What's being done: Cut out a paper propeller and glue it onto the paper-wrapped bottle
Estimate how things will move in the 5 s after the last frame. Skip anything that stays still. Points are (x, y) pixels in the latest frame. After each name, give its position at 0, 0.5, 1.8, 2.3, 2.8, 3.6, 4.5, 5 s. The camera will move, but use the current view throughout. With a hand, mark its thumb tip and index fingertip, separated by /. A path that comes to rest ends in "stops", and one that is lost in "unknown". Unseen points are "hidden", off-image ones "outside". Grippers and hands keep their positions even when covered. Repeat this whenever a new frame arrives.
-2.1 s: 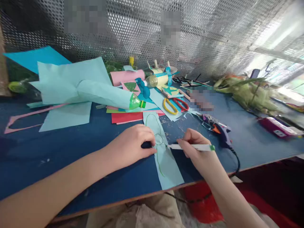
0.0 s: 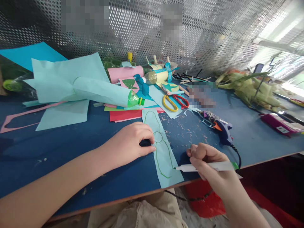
white marker with green end: (206, 167) (206, 169) (162, 99) (162, 99) (162, 99) (162, 99) hidden hidden
light blue paper strip with propeller outline: (161, 146) (161, 146) (161, 146) (161, 146) (161, 146) (163, 153) (143, 140) (157, 146)
scissors with red and yellow handles: (172, 99) (172, 99) (172, 99) (166, 101) (168, 104) (200, 115) (190, 113) (185, 134)
left hand: (155, 147)/(152, 149) (156, 147)/(152, 148) (140, 121)/(143, 121) (139, 124)/(140, 128) (141, 122)/(143, 126) (161, 158)/(178, 154) (159, 108)/(155, 104) (156, 102)/(155, 105)
right hand: (190, 157)/(206, 168) (188, 161)/(205, 171) (169, 112)/(158, 107) (164, 99)/(164, 95) (169, 102)/(170, 100) (198, 133)/(194, 127) (198, 99)/(177, 114) (202, 125)/(174, 145)

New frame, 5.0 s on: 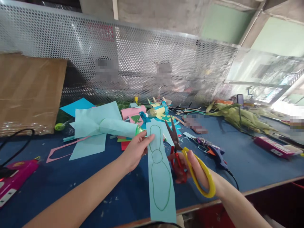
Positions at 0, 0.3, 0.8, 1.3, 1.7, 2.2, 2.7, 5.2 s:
light blue paper strip with propeller outline: (159, 165) (162, 168) (162, 170) (162, 169) (161, 170) (161, 170) hidden (144, 174)
scissors with red and yellow handles: (182, 158) (180, 161) (177, 159) (177, 158) (176, 158) (176, 159) (178, 160) (188, 174)
left hand: (157, 135)/(157, 136) (159, 135)/(160, 137) (159, 136)/(160, 143) (158, 136)/(157, 143) (158, 136)/(158, 143) (158, 136)/(160, 141) unknown
right hand: (186, 150)/(173, 167) (175, 167)/(177, 177) (175, 170)/(166, 166) (176, 164)/(174, 174) (174, 165)/(180, 175) (174, 165)/(181, 175) (176, 167)/(181, 177) (195, 188)/(187, 189)

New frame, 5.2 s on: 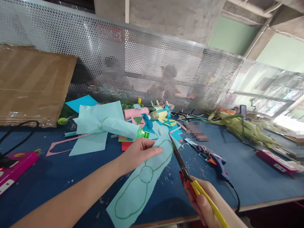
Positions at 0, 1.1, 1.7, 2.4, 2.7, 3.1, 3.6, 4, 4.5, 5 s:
light blue paper strip with propeller outline: (144, 177) (145, 156) (127, 136) (127, 134) (127, 135) (127, 135) (127, 133) (127, 128) (128, 125) (128, 116)
scissors with red and yellow handles: (190, 181) (175, 158) (166, 159) (167, 158) (167, 158) (168, 159) (169, 162) (170, 165) stops
left hand: (163, 150)/(162, 159) (165, 152)/(163, 154) (149, 135)/(151, 136) (154, 135)/(154, 137) (153, 135)/(155, 137) (154, 136)/(155, 139) (154, 136)/(154, 139) (153, 134)/(153, 137) (152, 134)/(152, 137) (151, 131)/(148, 138)
right hand: (197, 197)/(187, 198) (178, 159)/(169, 174) (164, 167)/(165, 172) (165, 167)/(160, 168) (166, 166)/(160, 168) (168, 167)/(161, 168) (171, 169)/(164, 172) (173, 173)/(165, 175) (175, 176)/(167, 178) (173, 177)/(166, 178)

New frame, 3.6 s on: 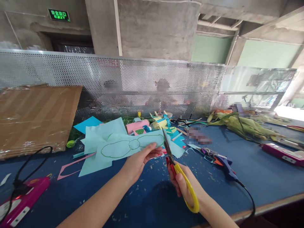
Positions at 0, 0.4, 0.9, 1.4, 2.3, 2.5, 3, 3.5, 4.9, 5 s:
light blue paper strip with propeller outline: (133, 145) (132, 140) (133, 137) (132, 130) (133, 122) (133, 121) (132, 119) (133, 119) (139, 123) (139, 123)
scissors with red and yellow handles: (174, 167) (175, 170) (175, 170) (174, 171) (174, 174) stops
left hand: (156, 144)/(157, 147) (155, 142)/(156, 145) (154, 142)/(155, 145) (153, 140)/(151, 146) (148, 137)/(150, 141) (147, 136)/(150, 141) (147, 135)/(149, 141) (147, 135)/(149, 142) (155, 142)/(155, 146) (155, 142)/(155, 147)
right hand: (176, 172)/(172, 179) (178, 175)/(173, 182) (180, 178)/(175, 184) (178, 179)/(175, 185) (177, 181)/(175, 188) (177, 182)/(176, 189) (175, 182)/(175, 190) (176, 184)/(176, 190) (180, 188)/(174, 188) (180, 187)/(174, 188)

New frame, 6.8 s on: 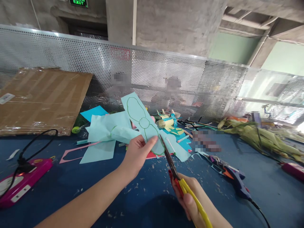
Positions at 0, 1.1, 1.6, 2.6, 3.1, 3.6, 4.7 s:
light blue paper strip with propeller outline: (144, 123) (149, 124) (149, 125) (149, 125) (150, 129) (148, 128) (151, 128)
left hand: (158, 136)/(161, 136) (165, 144)/(164, 152) (164, 143)/(163, 152) (164, 144)/(165, 150) (162, 139)/(162, 147) (159, 136)/(158, 139) (160, 137)/(160, 140)
right hand: (186, 196)/(179, 198) (187, 201)/(170, 189) (189, 197)/(174, 192) (190, 194)/(178, 195) (188, 193)/(180, 196) (187, 193)/(178, 196) (190, 198)/(180, 198)

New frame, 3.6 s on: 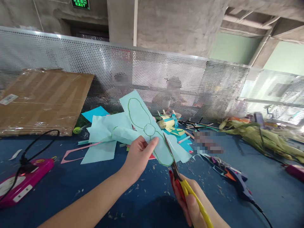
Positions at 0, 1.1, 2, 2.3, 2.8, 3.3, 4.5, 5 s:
light blue paper strip with propeller outline: (149, 129) (152, 129) (154, 130) (153, 131) (154, 130) (154, 130) (160, 135) (161, 137)
left hand: (160, 137)/(159, 140) (161, 138)/(161, 141) (161, 141)/(159, 148) (161, 142)/(159, 149) (161, 142)/(159, 149) (157, 138)/(151, 150) (164, 142)/(159, 153) (164, 144)/(157, 155)
right hand: (189, 195)/(179, 198) (191, 200)/(182, 199) (191, 201)/(177, 195) (193, 199)/(178, 198) (190, 195)/(179, 198) (190, 196)/(181, 198) unknown

